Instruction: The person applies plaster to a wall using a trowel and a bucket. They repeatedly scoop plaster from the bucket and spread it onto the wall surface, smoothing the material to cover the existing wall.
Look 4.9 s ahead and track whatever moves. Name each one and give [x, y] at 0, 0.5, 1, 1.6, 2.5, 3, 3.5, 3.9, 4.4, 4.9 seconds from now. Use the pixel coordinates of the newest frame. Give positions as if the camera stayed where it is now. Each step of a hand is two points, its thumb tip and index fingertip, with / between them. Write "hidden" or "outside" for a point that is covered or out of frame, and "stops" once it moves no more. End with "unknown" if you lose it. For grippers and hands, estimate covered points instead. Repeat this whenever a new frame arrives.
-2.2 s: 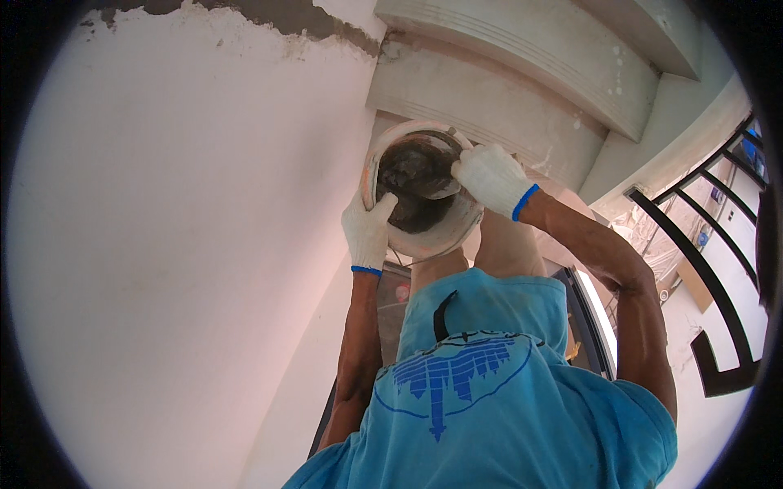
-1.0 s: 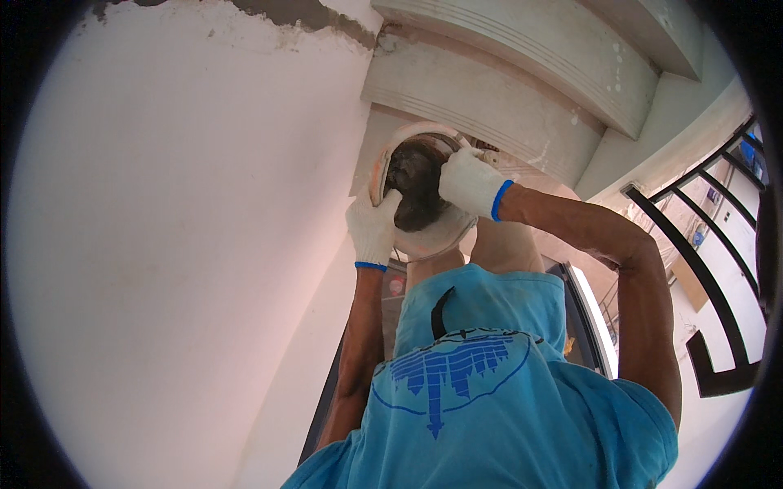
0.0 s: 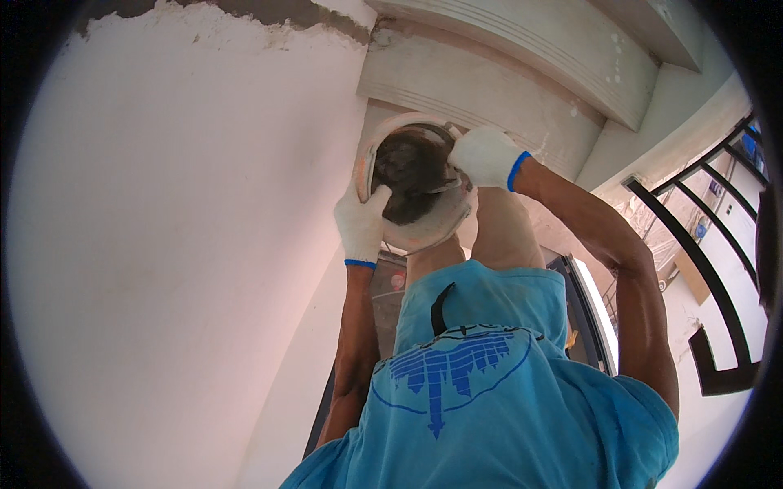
round pale plaster bucket: [414, 181] [419, 186] [413, 186] [372, 185] [375, 197] [363, 218] [356, 246] stops
metal trowel with wooden handle: [443, 187] [438, 197] [437, 210] [440, 130] [404, 78] [384, 65] [375, 57] [371, 57] [354, 56] [353, 59]
left hand: [385, 186]/[374, 177] [392, 186]/[380, 180] [385, 187]/[372, 182] [341, 205]/[334, 197] [353, 227]/[342, 219] [350, 247]/[344, 241] [346, 272]/[343, 267] stops
right hand: [470, 169]/[466, 164] [453, 173]/[448, 170] [470, 188]/[461, 187] [487, 166]/[472, 150] [428, 107]/[428, 102] [399, 90]/[401, 87] [386, 83]/[389, 83] [383, 81]/[387, 79] [363, 83]/[369, 77] [353, 98]/[363, 93]

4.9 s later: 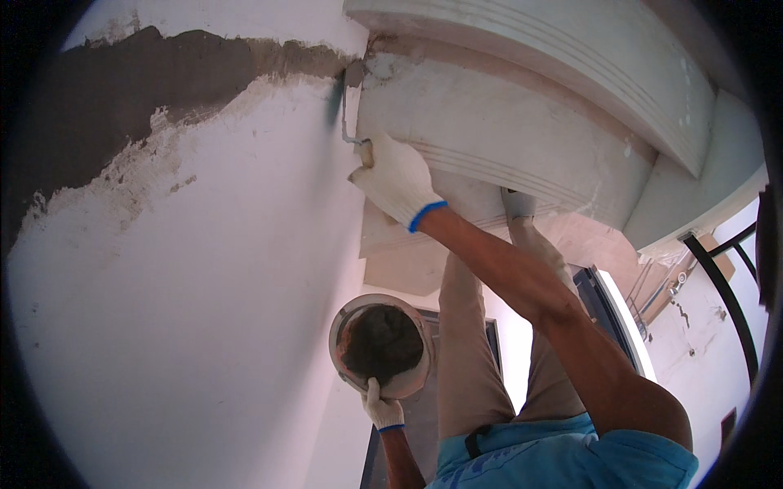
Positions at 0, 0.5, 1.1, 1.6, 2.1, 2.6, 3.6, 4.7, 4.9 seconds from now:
metal trowel with wooden handle: [351, 108] [385, 91] [361, 93] [347, 104] [358, 122] [363, 108] [369, 105] [375, 97] [370, 92]
right hand: [359, 172]/[372, 159] [402, 137]/[408, 127] [384, 145]/[388, 130] [352, 174]/[366, 155] [377, 191]/[390, 171] [373, 155]/[388, 146] [369, 165]/[386, 153] [379, 145]/[390, 138] [378, 143]/[387, 132]

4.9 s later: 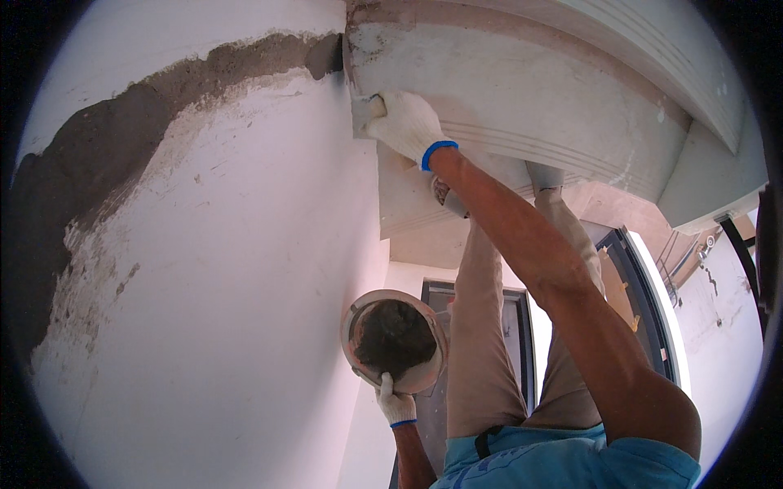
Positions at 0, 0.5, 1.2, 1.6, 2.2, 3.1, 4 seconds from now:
metal trowel with wooden handle: [349, 71] [344, 84] [326, 96] [345, 109] [297, 130] [319, 83] [351, 97]
right hand: [367, 126]/[377, 112] [359, 144]/[372, 126] [334, 170]/[353, 149] [355, 184]/[372, 163] [330, 216]/[348, 185] [334, 155]/[350, 140] [358, 168]/[376, 150]

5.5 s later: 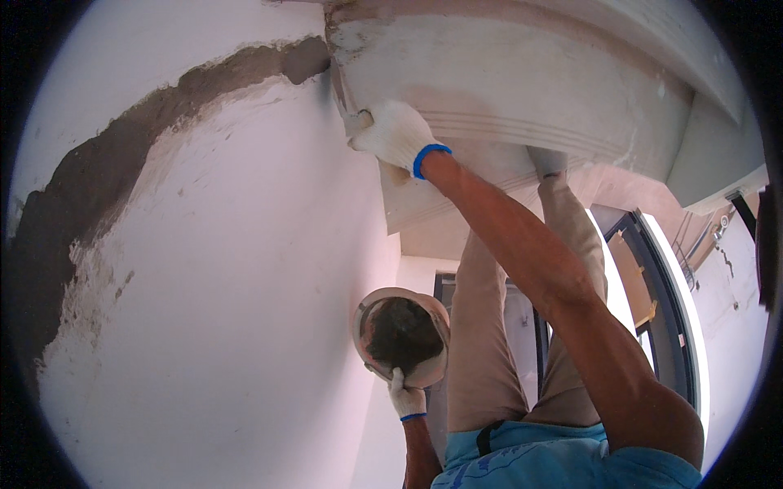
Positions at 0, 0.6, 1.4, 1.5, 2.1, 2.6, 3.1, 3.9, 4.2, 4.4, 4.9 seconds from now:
round pale plaster bucket: [401, 337] [400, 337] [437, 282] [446, 275] [478, 263] [487, 272] [487, 270] [434, 311] [433, 334] [433, 342] [429, 349]
metal trowel with wooden handle: [339, 92] [372, 129] [528, 199] [541, 230] [510, 281] [497, 271] [498, 298] [510, 220] [440, 118] [395, 83] [363, 64]
left hand: [398, 371]/[392, 358] [395, 371]/[389, 358] [412, 328]/[396, 308] [418, 320]/[403, 301] [448, 309]/[420, 287] [457, 306]/[420, 278] [452, 304]/[429, 286] [409, 347]/[394, 335] [414, 367]/[403, 356] [417, 374]/[407, 365] [416, 379]/[406, 370]
right hand: [357, 145]/[369, 127] [406, 182]/[413, 164] [593, 247]/[570, 205] [615, 253]/[591, 219] [564, 267]/[556, 261] [529, 257]/[525, 253] [544, 264]/[532, 259] [595, 270]/[549, 231] [503, 180]/[477, 139] [445, 145]/[428, 110] [399, 110]/[392, 88]

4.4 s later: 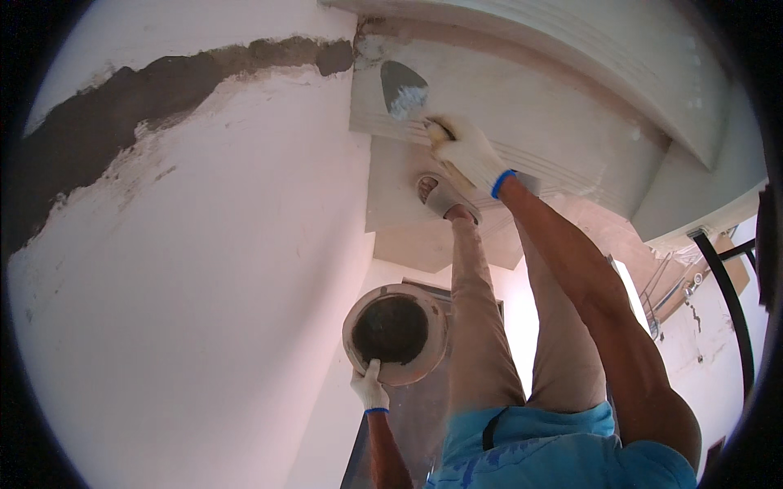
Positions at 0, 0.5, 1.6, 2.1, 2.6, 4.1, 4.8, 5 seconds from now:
metal trowel with wooden handle: [406, 94] [383, 74] [356, 76] [363, 89] [368, 75] [333, 88] [366, 71] [357, 71]
right hand: [436, 151]/[428, 122] [404, 117]/[401, 98] [355, 127]/[369, 116] [372, 145]/[382, 113] [383, 121]/[387, 95] [337, 162]/[350, 135] [375, 119]/[386, 107] [369, 121]/[378, 102]

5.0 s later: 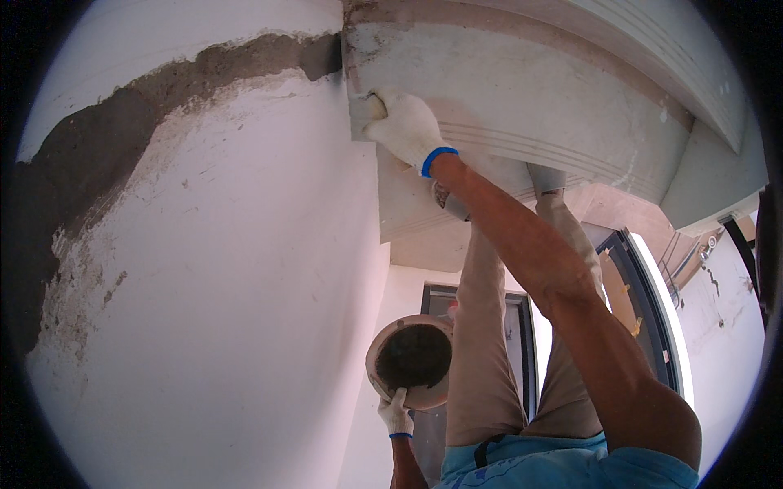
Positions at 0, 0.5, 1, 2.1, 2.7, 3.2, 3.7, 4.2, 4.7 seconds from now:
metal trowel with wooden handle: [346, 70] [338, 102] [336, 87] [338, 106] [334, 113] [313, 133] [344, 80] [322, 94] [345, 104]
right hand: [369, 128]/[377, 103] [367, 172]/[377, 137] [354, 162]/[361, 132] [354, 190]/[368, 155] [353, 193]/[365, 161] [346, 219]/[353, 181] [355, 143]/[368, 122] [343, 173]/[351, 135] [362, 172]/[371, 140]

